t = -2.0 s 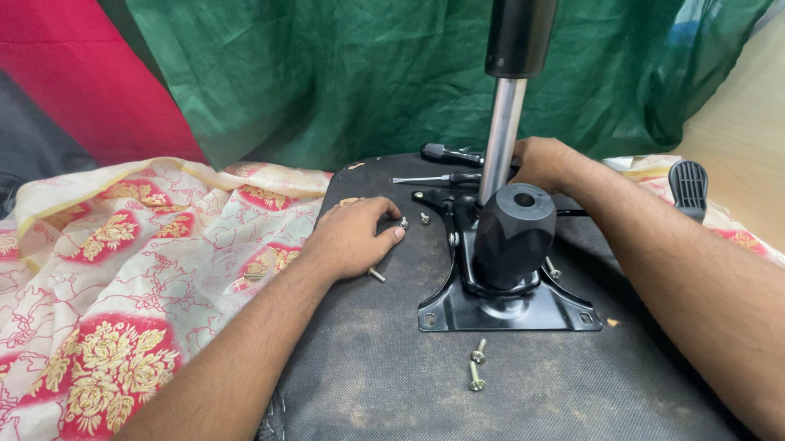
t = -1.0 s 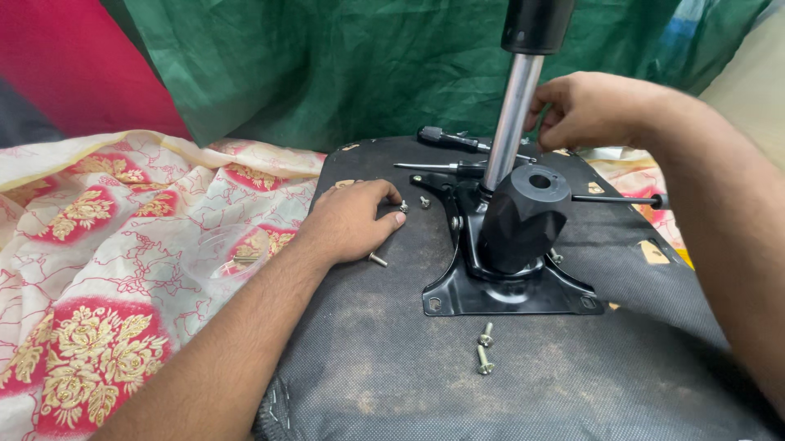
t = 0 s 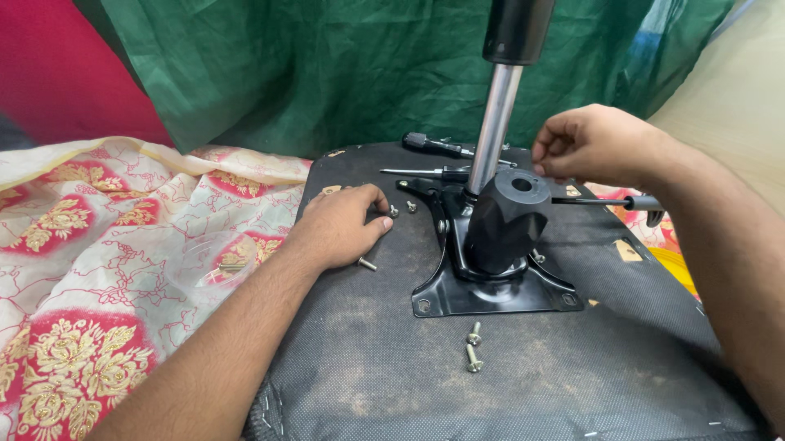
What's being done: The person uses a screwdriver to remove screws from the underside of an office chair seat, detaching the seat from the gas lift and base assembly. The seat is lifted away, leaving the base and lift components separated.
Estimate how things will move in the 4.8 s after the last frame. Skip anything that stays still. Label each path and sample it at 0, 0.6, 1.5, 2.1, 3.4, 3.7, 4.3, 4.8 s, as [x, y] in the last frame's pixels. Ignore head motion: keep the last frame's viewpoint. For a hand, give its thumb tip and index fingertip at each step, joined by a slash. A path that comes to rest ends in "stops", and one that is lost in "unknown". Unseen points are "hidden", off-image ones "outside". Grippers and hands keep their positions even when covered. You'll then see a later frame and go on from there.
black-handled screwdriver: [445, 174] [450, 158] [459, 77] [443, 35] [406, 92] [408, 95] stops
left hand: [388, 222]/[379, 208] [399, 187]/[383, 168] [399, 184]/[391, 169] [400, 183]/[395, 170] stops
right hand: [542, 174]/[537, 167] [493, 156]/[491, 141] [490, 30]/outside [465, 22]/outside [397, 68]/[402, 20] [399, 68]/[405, 20] [392, 49]/[410, 27] [401, 47]/[412, 15]

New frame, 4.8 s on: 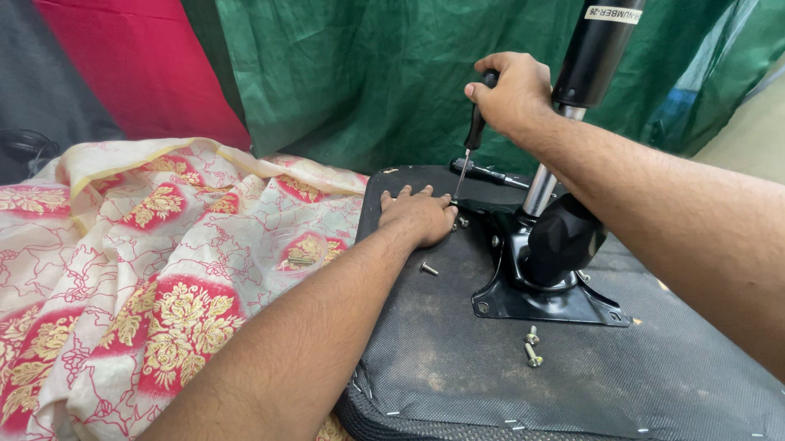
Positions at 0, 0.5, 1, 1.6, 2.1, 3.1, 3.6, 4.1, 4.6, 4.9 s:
black-handled screwdriver: [475, 131] [471, 133] [473, 132] [471, 133] [469, 135] [471, 135] [458, 130] [461, 133] [468, 132] [470, 132]
right hand: [468, 92]/[480, 67] [467, 91]/[488, 64] [474, 87]/[485, 66] [469, 90]/[487, 67] [469, 92]/[483, 69] [473, 89]/[483, 69] [449, 78]/[459, 70] [462, 81]/[468, 74] [471, 81]/[480, 80] [471, 81]/[481, 78]

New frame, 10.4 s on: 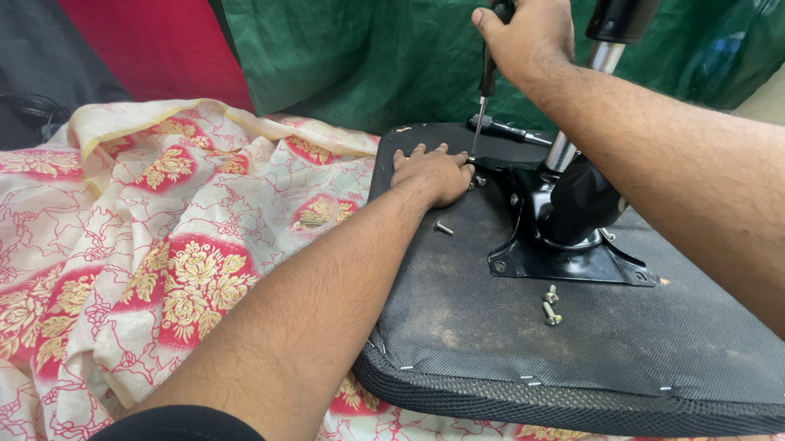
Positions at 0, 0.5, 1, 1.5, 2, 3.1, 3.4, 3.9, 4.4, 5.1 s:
right hand: [480, 16]/[502, 19] [481, 14]/[494, 9] [492, 15]/outside [488, 10]/[500, 1] [493, 12]/[504, 2] [494, 16]/outside [483, 20]/[498, 7] [491, 14]/[499, 3] [488, 15]/outside [504, 5]/outside

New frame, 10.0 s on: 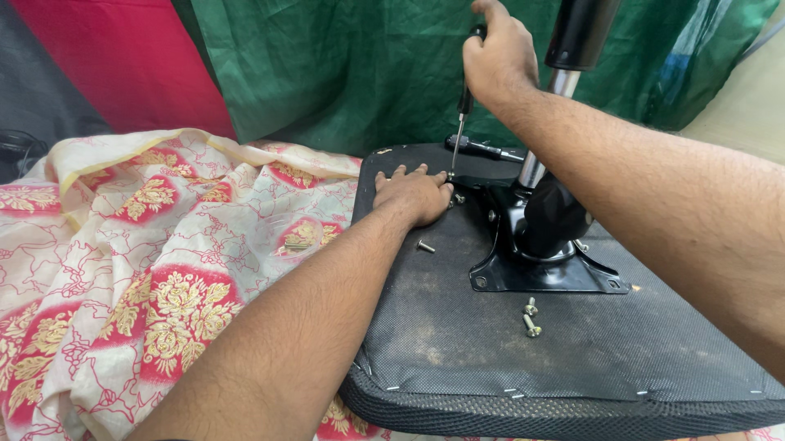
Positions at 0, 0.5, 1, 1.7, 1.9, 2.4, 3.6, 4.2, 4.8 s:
right hand: [472, 38]/[474, 12] [470, 38]/[473, 6] [470, 36]/[473, 7] [456, 42]/[466, 25] [469, 34]/[473, 9] [465, 36]/[471, 9] [451, 45]/[462, 29] [458, 43]/[467, 26] [453, 52]/[465, 23]

